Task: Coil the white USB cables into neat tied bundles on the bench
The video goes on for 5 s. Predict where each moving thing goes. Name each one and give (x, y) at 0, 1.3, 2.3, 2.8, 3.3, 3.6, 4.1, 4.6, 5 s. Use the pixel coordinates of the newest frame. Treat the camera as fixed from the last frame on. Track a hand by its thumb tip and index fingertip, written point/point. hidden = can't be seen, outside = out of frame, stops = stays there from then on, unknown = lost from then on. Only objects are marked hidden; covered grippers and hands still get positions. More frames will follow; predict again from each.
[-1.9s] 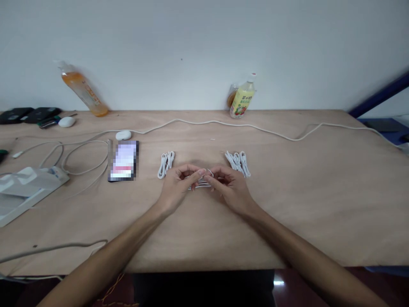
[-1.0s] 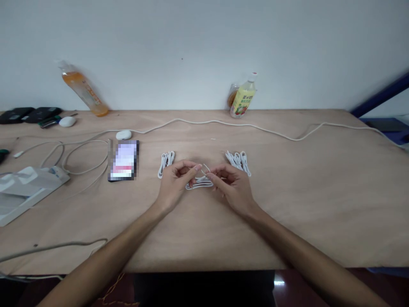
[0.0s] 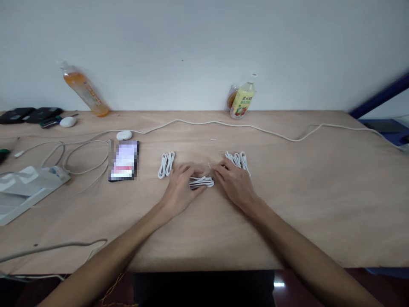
white USB cable: (201, 182) (208, 180) (206, 183) (202, 184) (205, 180) (206, 180) (207, 184) (210, 184) (212, 197)
left hand: (204, 185)/(203, 175) (205, 165)/(207, 173) (210, 178)/(206, 169) (207, 175)/(205, 168) (206, 168)/(202, 167) (207, 168)/(201, 172) (206, 167)/(207, 178) (208, 167)/(207, 176) (214, 177)/(210, 190)
right hand: (215, 169)/(210, 173) (210, 167)/(203, 170) (203, 181)/(204, 180) (206, 180)/(207, 182) (214, 170)/(206, 169) (214, 169)/(207, 173) (212, 170)/(211, 180) (214, 171)/(215, 181) (214, 174)/(220, 187)

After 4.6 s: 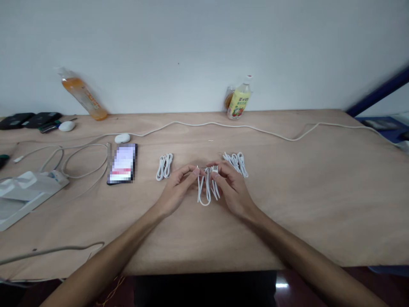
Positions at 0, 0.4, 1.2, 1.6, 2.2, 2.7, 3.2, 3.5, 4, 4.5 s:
white USB cable: (207, 185) (210, 198) (204, 188) (204, 190) (204, 189) (204, 189) (202, 186) (203, 185) (199, 188) (199, 190)
left hand: (204, 169)/(204, 177) (211, 178)/(207, 192) (206, 174)/(203, 181) (206, 172)/(208, 178) (207, 176)/(206, 175) (206, 175)/(206, 172) (205, 172)/(204, 167) (204, 173)/(204, 169) (203, 172)/(203, 169) (204, 176)/(203, 172)
right hand: (211, 172)/(212, 183) (211, 175)/(217, 188) (213, 165)/(213, 177) (205, 173)/(207, 187) (202, 176)/(201, 184) (204, 176)/(202, 179) (203, 174)/(204, 176) (208, 174)/(205, 174) (207, 171)/(200, 174) (204, 175)/(202, 178)

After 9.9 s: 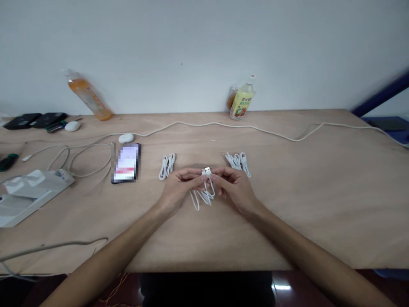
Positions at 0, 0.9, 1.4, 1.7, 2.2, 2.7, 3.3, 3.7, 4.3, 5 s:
right hand: (208, 175)/(206, 176) (207, 176)/(207, 178) (205, 178)/(208, 179) (205, 178)/(208, 179) (206, 178)/(208, 179) (207, 178)/(205, 178) (208, 176)/(215, 181) (208, 176)/(210, 177) (206, 176)/(211, 178) (204, 177)/(213, 179)

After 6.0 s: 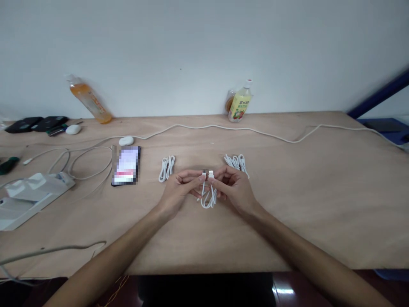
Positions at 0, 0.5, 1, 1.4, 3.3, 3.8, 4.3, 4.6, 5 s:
white USB cable: (208, 194) (212, 183) (203, 182) (206, 189) (201, 191) (202, 191) (204, 190) (207, 188) (211, 182)
left hand: (210, 176)/(207, 175) (205, 172)/(204, 172) (192, 161)/(191, 174) (200, 174)/(195, 185) unknown
right hand: (207, 178)/(214, 181) (219, 166)/(226, 171) (223, 161)/(225, 170) (209, 175)/(218, 183) (209, 178)/(211, 179) (211, 179)/(212, 181) (213, 178)/(213, 184) (214, 176)/(212, 187) (220, 166)/(215, 181)

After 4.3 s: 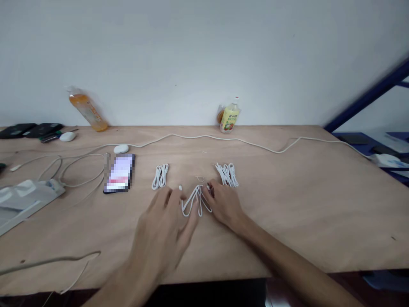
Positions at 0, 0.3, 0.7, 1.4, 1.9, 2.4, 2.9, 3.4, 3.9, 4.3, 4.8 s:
white USB cable: (196, 199) (199, 197) (202, 190) (202, 183) (204, 186) (203, 189) (199, 186) stops
left hand: (192, 203)/(184, 202) (190, 201)/(189, 202) (203, 182)/(199, 192) (201, 180)/(199, 181) (189, 167)/(197, 172) (201, 179)/(194, 190) (195, 172)/(190, 187) (199, 179)/(199, 181) (194, 172)/(202, 179) (186, 167)/(197, 174) (195, 172)/(199, 180)
right hand: (205, 186)/(205, 192) (205, 184)/(204, 196) (211, 175)/(206, 189) (203, 178)/(206, 177) (206, 176)/(205, 179) (204, 178)/(201, 185) (205, 176)/(210, 187) (207, 174)/(213, 183) (209, 172)/(205, 177) (204, 177)/(201, 182) (203, 177)/(209, 186)

